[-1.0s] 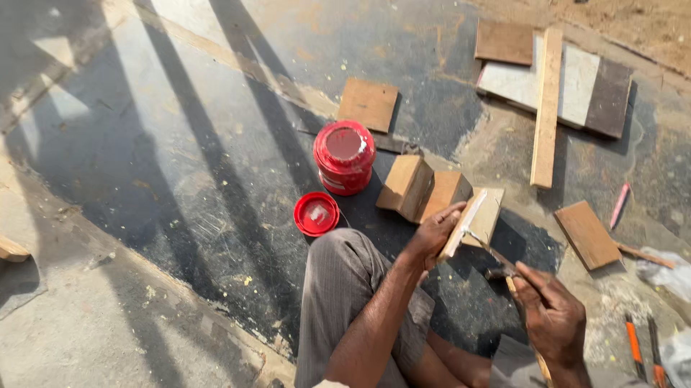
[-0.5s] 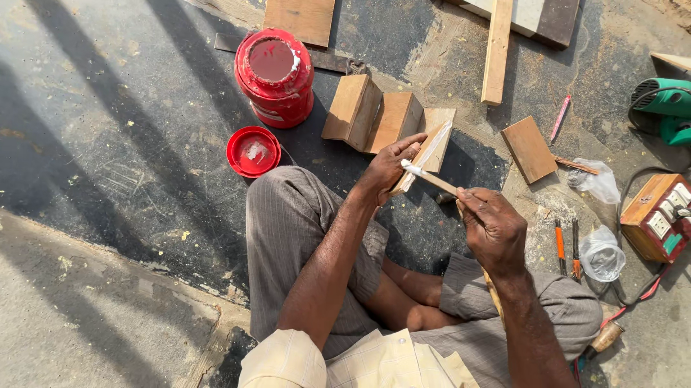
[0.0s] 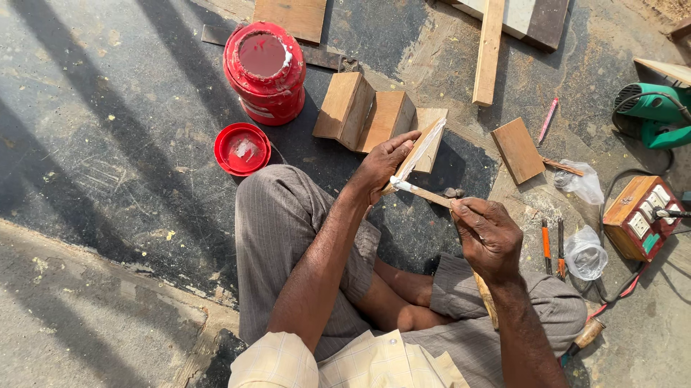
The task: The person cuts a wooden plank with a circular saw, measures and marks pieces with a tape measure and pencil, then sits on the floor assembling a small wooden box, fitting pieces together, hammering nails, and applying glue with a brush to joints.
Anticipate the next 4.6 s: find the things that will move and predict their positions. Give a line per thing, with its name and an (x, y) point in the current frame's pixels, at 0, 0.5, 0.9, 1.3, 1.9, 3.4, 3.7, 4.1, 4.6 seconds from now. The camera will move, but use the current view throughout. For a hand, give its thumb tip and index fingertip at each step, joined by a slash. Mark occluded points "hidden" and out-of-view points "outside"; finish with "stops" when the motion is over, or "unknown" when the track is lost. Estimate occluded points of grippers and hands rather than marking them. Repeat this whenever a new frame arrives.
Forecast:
small wooden board with glued edge: (418, 155) (413, 160) (414, 163) (415, 163) (417, 162) (415, 154) (412, 107) (414, 166) (453, 176)
thin wooden glue stick: (423, 193) (475, 151) (485, 133) (479, 144) (451, 170) (277, 73) stops
left hand: (410, 141)/(420, 135) (408, 144)/(419, 135) (411, 147)/(420, 138) (411, 145)/(421, 136) (412, 145)/(423, 136) (418, 137)/(426, 130) (396, 128)/(410, 136) (404, 149)/(418, 159) (380, 155)/(385, 171)
right hand: (461, 210)/(463, 197) (492, 181)/(498, 169) (499, 164)/(504, 153) (508, 172)/(505, 161) (485, 185)/(479, 179) (284, 75)/(283, 77) (369, 105)/(371, 94) (395, 205)/(410, 198) (441, 202)/(440, 214)

